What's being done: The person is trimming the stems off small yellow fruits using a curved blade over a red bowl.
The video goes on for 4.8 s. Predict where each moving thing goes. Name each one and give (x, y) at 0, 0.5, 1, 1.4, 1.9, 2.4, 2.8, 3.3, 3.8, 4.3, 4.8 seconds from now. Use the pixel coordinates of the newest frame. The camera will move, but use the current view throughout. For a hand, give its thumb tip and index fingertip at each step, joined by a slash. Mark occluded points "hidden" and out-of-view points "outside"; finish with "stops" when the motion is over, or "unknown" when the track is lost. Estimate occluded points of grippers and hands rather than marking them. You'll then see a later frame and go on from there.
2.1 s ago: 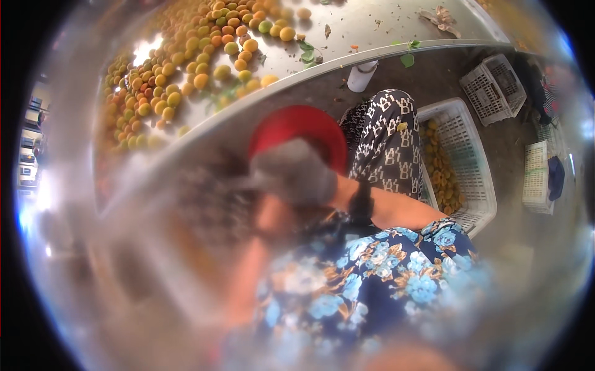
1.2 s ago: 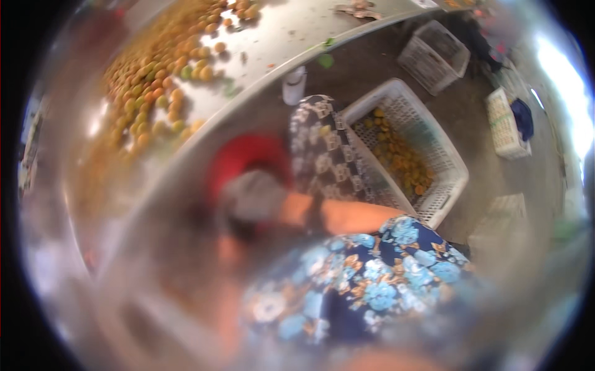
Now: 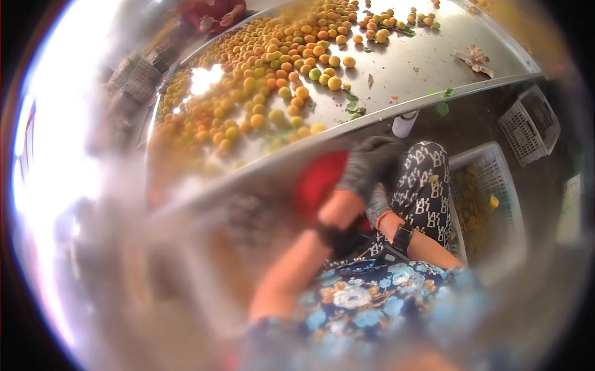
curved-blade knife: hidden hidden hidden hidden (332, 193) (337, 206) (340, 206) (366, 171) (339, 194) (331, 184) (326, 186)
small yellow-green fruit: (213, 171) (213, 171) (209, 168) (208, 158) (286, 190) (304, 203) (307, 203) (310, 194) (321, 193) (323, 192) (314, 191)
left hand: (373, 138)/(376, 138) (191, 165)/(191, 168) (215, 170)/(209, 163) (219, 164)/(212, 149) (295, 201)/(285, 176) (314, 211)/(305, 188) (317, 210)/(308, 189) (320, 203)/(309, 184) (326, 198)/(323, 174) (332, 200)/(330, 178) (307, 192)/(316, 176)
right hand: (348, 193)/(354, 188) (350, 198)/(355, 191) (355, 209)/(357, 201) (353, 203)/(358, 196) (341, 216)/(342, 202) (343, 221)/(347, 208) (348, 220)/(351, 209) (362, 189)/(369, 184) (336, 210)/(338, 201) (335, 204)/(336, 190) (329, 204)/(333, 191)

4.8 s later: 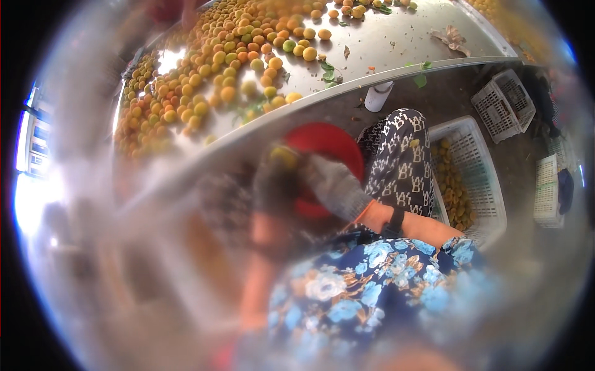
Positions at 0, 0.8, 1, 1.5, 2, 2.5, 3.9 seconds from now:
small yellow-green fruit: (284, 157) (292, 150) (290, 150) (289, 150) (301, 152) (289, 152) (302, 151)
left hand: (277, 158)/(287, 143) (274, 147)/(285, 144) (278, 148)/(290, 146) (278, 150)/(286, 143) (292, 154)/(295, 149) (274, 153)/(285, 146) (288, 150)/(297, 144)

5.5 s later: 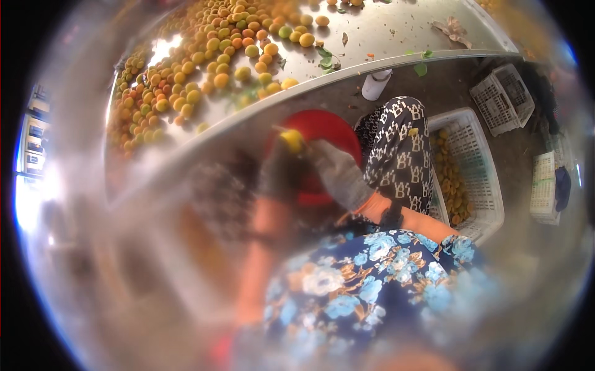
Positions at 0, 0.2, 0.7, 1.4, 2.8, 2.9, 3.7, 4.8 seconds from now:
curved-blade knife: (291, 135) (305, 147) (303, 144) (306, 152) (305, 145) (305, 144) (302, 143) (291, 132)
left hand: (274, 140)/(292, 139) (279, 144)/(291, 140) (284, 143)/(292, 137) (288, 147)/(295, 142) (284, 147)/(292, 138) (283, 146)/(292, 138) (267, 132)/(288, 134) (277, 137)/(292, 139)

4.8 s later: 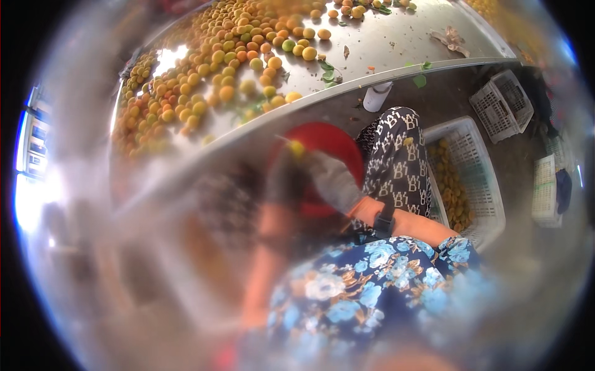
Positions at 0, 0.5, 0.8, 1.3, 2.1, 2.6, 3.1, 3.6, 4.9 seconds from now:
curved-blade knife: (294, 145) (298, 157) (299, 158) (298, 163) (299, 161) (297, 158) (296, 154) (302, 161) (299, 169)
small yellow-green fruit: (296, 148) (288, 153) (288, 156) (292, 161) (293, 157) (295, 160) (302, 161) (300, 159) (291, 162)
right hand: (303, 166)/(302, 157) (303, 170)/(309, 165) (304, 173)/(310, 166) (298, 177)/(298, 166) (300, 175)/(306, 169) (299, 171)/(307, 166) (301, 174)/(301, 171) (304, 174)/(310, 170) (298, 180)/(301, 181)

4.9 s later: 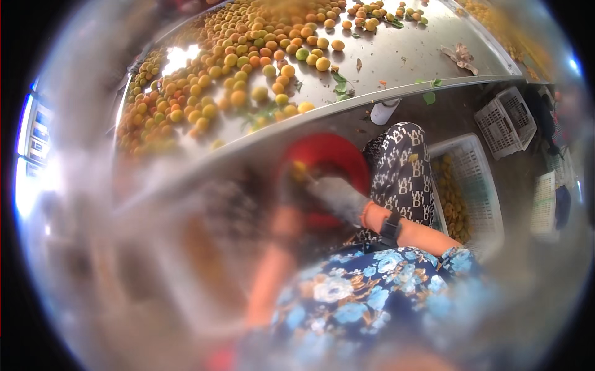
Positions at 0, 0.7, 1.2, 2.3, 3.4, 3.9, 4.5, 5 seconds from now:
curved-blade knife: (308, 178) (333, 157) (361, 145) (375, 115) (370, 115) (365, 115) (368, 119) (348, 130)
small yellow-green fruit: (299, 171) (326, 179) (329, 173) (332, 191) (337, 200) (333, 199) (331, 190) (337, 203)
left hand: (284, 162)/(300, 165) (333, 189)/(332, 172) (312, 186)/(319, 173) (320, 173)/(338, 175) (325, 167)/(341, 174) (322, 170)/(332, 176) (342, 191)/(343, 177) (337, 183)/(343, 178)
right hand: (307, 189)/(308, 189) (330, 181)/(322, 169) (351, 173)/(336, 159) (351, 125)/(348, 127) (346, 117)/(345, 117) (337, 119)/(338, 126) (343, 126)/(339, 125) (323, 139)/(324, 140)

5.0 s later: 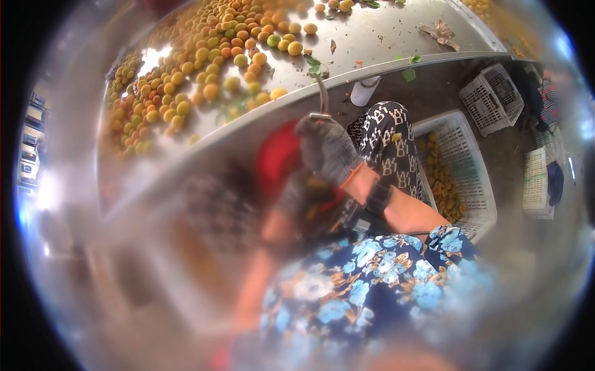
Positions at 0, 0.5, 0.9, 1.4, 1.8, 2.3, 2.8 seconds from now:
curved-blade knife: (323, 113) (341, 111) (305, 133) (338, 114) (265, 180) (289, 162) (349, 119)
small yellow-green fruit: (316, 192) (313, 188) (305, 198) (309, 192) (300, 192) (290, 192) (270, 177)
left hand: (313, 171)/(321, 165) (299, 161)/(318, 166) (311, 170)/(314, 167) (299, 159)/(311, 162) (311, 174)/(311, 174) (286, 165)/(302, 168) (252, 155)/(272, 161)
right hand: (296, 125)/(299, 126) (316, 115)/(316, 121) (286, 153)/(286, 152) (317, 119)/(316, 122) (270, 174)/(270, 171) (288, 168)/(290, 161) (324, 142)/(326, 139)

